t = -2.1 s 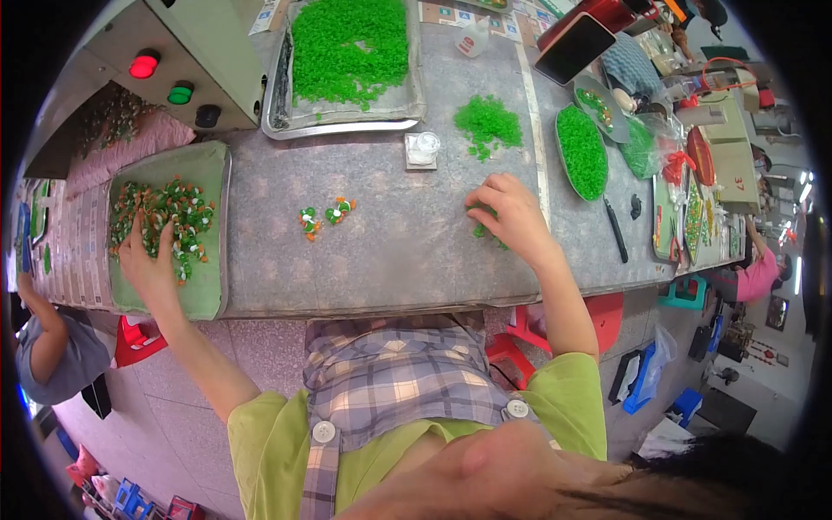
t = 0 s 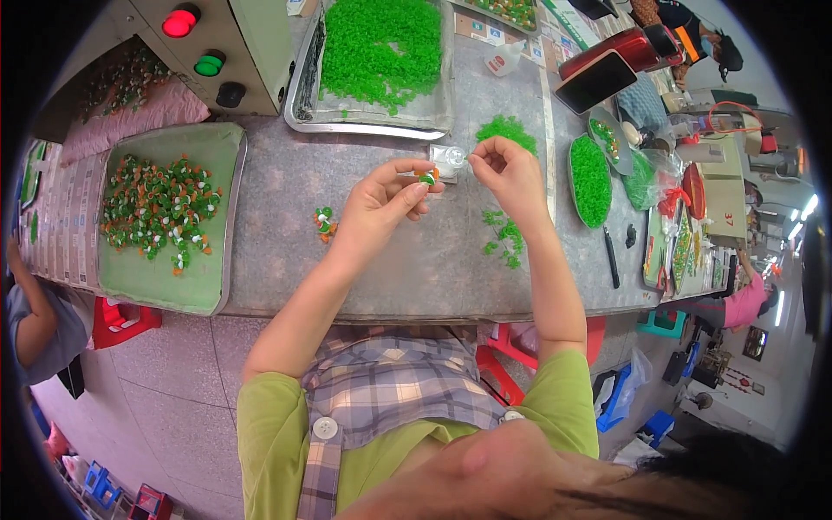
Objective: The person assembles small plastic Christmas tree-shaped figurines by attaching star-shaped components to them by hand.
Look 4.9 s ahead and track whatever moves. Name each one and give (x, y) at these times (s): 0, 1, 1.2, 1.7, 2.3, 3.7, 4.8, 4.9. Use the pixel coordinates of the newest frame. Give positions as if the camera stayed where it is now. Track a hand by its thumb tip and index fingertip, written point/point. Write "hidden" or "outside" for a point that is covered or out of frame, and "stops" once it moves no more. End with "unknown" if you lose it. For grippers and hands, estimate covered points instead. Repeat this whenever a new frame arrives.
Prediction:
small green, white and orange tree figurine: (428, 178) (444, 201) (445, 204) (446, 207) (441, 219) (433, 195) (440, 199) (441, 199)
left hand: (423, 186)/(430, 162) (445, 220)/(447, 180) (445, 223)/(450, 182) (443, 227)/(451, 183) (448, 225)/(442, 171) (434, 204)/(436, 186) (446, 215)/(443, 174) (446, 216)/(444, 176)
right hand: (473, 160)/(478, 157) (457, 199)/(464, 195) (459, 204)/(467, 199) (457, 208)/(468, 210) (457, 228)/(456, 214) (477, 172)/(477, 175) (458, 207)/(461, 201) (457, 207)/(460, 201)

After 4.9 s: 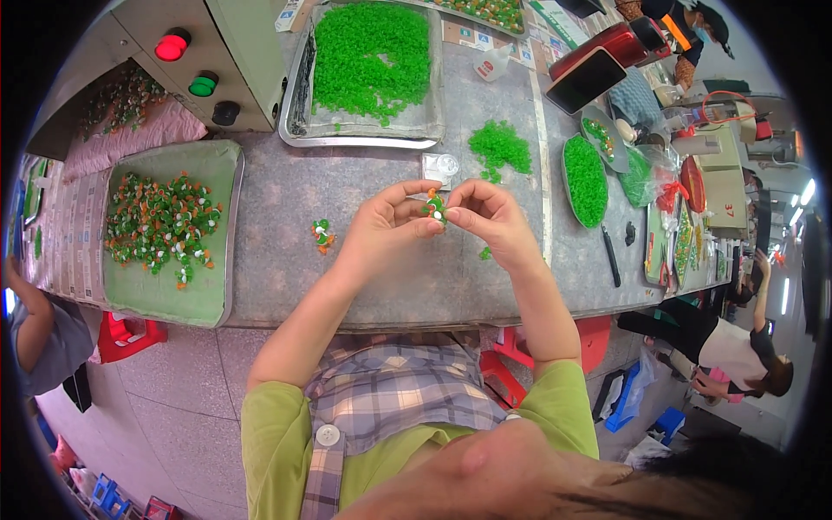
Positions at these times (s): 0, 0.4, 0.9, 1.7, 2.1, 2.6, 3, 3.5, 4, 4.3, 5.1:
small green, white and orange tree figurine: (322, 235) (322, 235) (322, 235) (322, 235) (358, 216) (448, 217) (417, 202) (416, 191) (412, 187) (422, 185) (433, 206)
left hand: (440, 224)/(436, 184) (442, 230)/(441, 188) (440, 234)/(439, 196) (279, 208)/(273, 198) (374, 226)/(366, 205) (446, 227)/(443, 217) (426, 206)/(428, 197) (420, 193)/(419, 172) (420, 195)/(426, 174) (421, 191)/(426, 166) (440, 224)/(435, 187)
right hand: (450, 214)/(453, 208) (449, 220)/(454, 214) (449, 224)/(453, 220) (491, 229)/(494, 224) (477, 220)/(471, 212) (462, 215)/(462, 205) (467, 169)/(473, 165) (465, 169)/(471, 164) (466, 166)/(472, 163) (471, 169)/(477, 165) (444, 205)/(451, 201)

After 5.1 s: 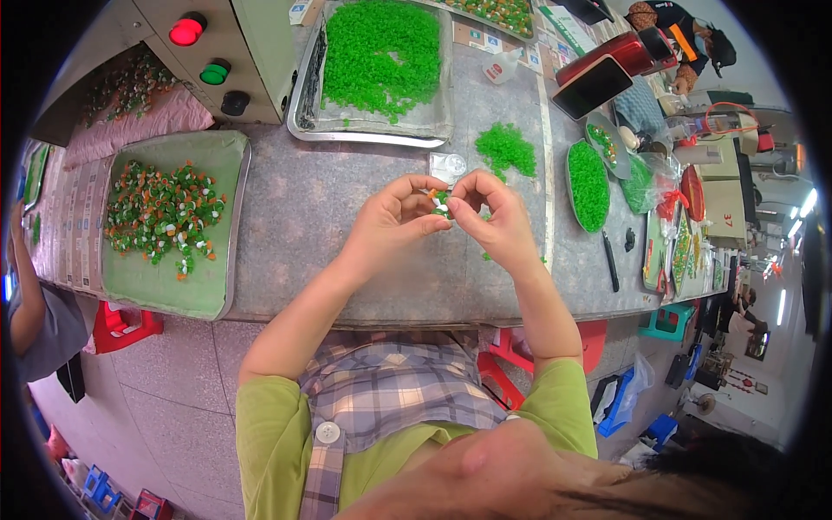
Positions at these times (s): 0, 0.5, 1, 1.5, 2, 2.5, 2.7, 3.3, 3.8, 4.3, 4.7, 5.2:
small green, white and orange tree figurine: (441, 204) (444, 210) (447, 220) (457, 229) (457, 234) (449, 234) (440, 214) (455, 243) (450, 226) (445, 214) (428, 188) (433, 199)
left hand: (446, 222)/(443, 186) (451, 230)/(446, 193) (451, 237)/(450, 205) (455, 246)/(450, 189) (452, 235)/(453, 182) (443, 215)/(457, 216) (434, 199)/(442, 203) (451, 223)/(454, 227) (445, 224)/(443, 225) (444, 223)/(445, 206) (420, 187)/(429, 176) (437, 209)/(439, 174)
right hand: (451, 204)/(458, 201) (456, 213)/(466, 209) (457, 223)/(463, 221) (466, 211)/(453, 207) (475, 231)/(464, 220) (476, 230)/(472, 225) (525, 183)/(524, 178) (477, 220)/(476, 207) (458, 226)/(460, 217) (468, 205)/(469, 207) (473, 168)/(474, 172) (473, 189)/(474, 189)

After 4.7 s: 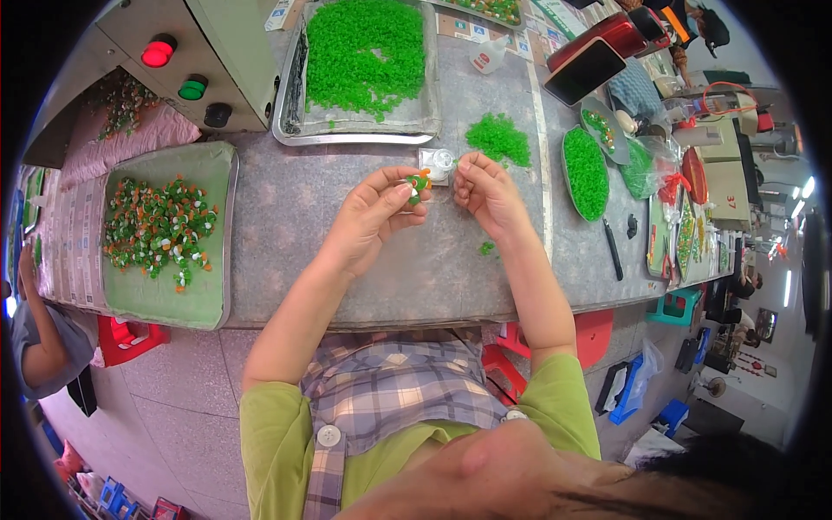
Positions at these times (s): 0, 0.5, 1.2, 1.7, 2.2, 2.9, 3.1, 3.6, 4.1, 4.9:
small green, white and orange tree figurine: (417, 186) (423, 197) (430, 205) (431, 211) (214, 202) hidden hidden hidden hidden hidden
left hand: (409, 185)/(418, 174) (427, 207)/(429, 170) (437, 223)/(439, 180) (437, 230)/(440, 182) (236, 203)/(221, 167) (236, 49)/(211, 31) (237, 23)/(212, 6) (207, 38)/(194, 33) (156, 41)/(171, 30) (378, 207)/(371, 183)
right hand: (465, 162)/(466, 166) (464, 184)/(465, 184) (443, 214)/(448, 210) (447, 214)/(448, 211) (460, 210)/(461, 210) (463, 204)/(466, 207) (463, 209)/(465, 212) (460, 212)/(462, 213) (457, 210)/(457, 210) (509, 192)/(506, 192)

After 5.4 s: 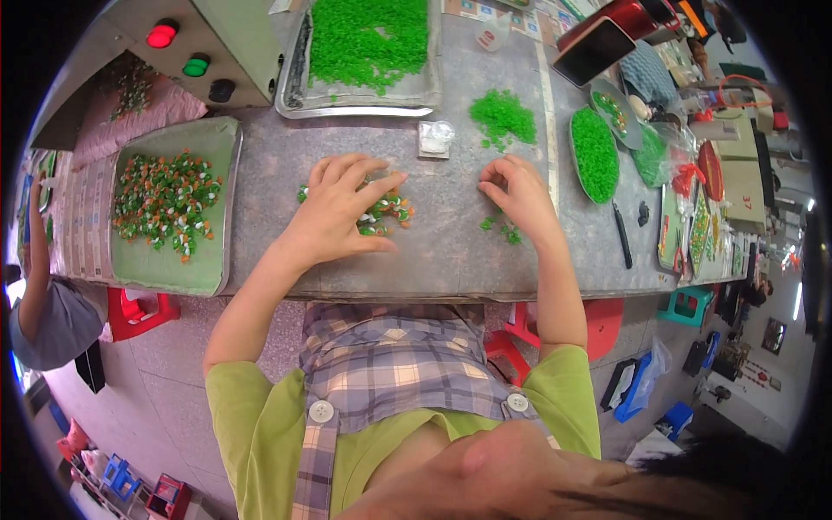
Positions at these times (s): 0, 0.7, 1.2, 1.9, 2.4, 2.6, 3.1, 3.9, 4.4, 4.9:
handful of green, white and orange tree figurines: (369, 211) (366, 213) (340, 196) stops
small green, white and orange tree figurine: hidden hidden (396, 174) (442, 194) (412, 182) (413, 165) (418, 166) (426, 177) (417, 167) (428, 181)
left hand: (387, 226)/(398, 176) (395, 187)/(384, 177) (407, 177)/(402, 169) (436, 201)/(435, 193) (436, 182)/(435, 172) (420, 174)/(425, 153) (424, 183)/(418, 139) (424, 182)/(432, 170) (419, 172)/(429, 150) (433, 192)/(439, 164)
right hand: (486, 185)/(491, 180) (494, 187)/(500, 183) (469, 191)/(466, 183) (456, 192)/(454, 188) (464, 157)/(465, 159) (466, 131)/(472, 132) (463, 136)/(469, 132) (447, 159)/(448, 161) (449, 148)/(446, 154) (460, 175)/(458, 174)

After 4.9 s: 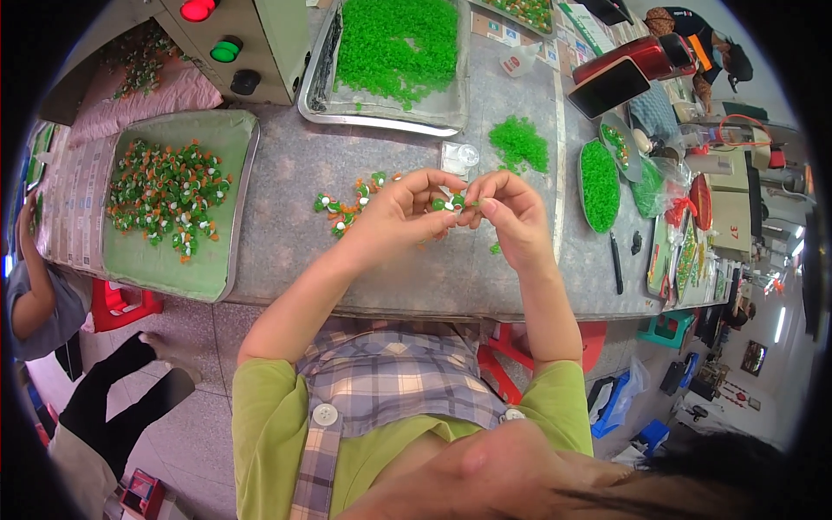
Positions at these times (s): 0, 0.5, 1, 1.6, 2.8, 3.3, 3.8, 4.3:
small green, white and orange tree figurine: (451, 203) (448, 206) (449, 210) (449, 217) (453, 211) (469, 225) (456, 217) (442, 210)
left hand: (457, 215)/(463, 187) (461, 230)/(450, 190) (460, 232)/(448, 191) (459, 230)/(449, 196) (432, 193)/(448, 197) (446, 202)/(446, 197) (463, 236)/(468, 219) (455, 219)/(455, 208)
right hand: (485, 201)/(483, 200) (468, 205)/(471, 203) (463, 209)/(469, 209) (463, 215)/(472, 214) (496, 197)/(503, 179) (516, 176)/(520, 175) (510, 177)/(514, 177) (489, 204)/(488, 204)

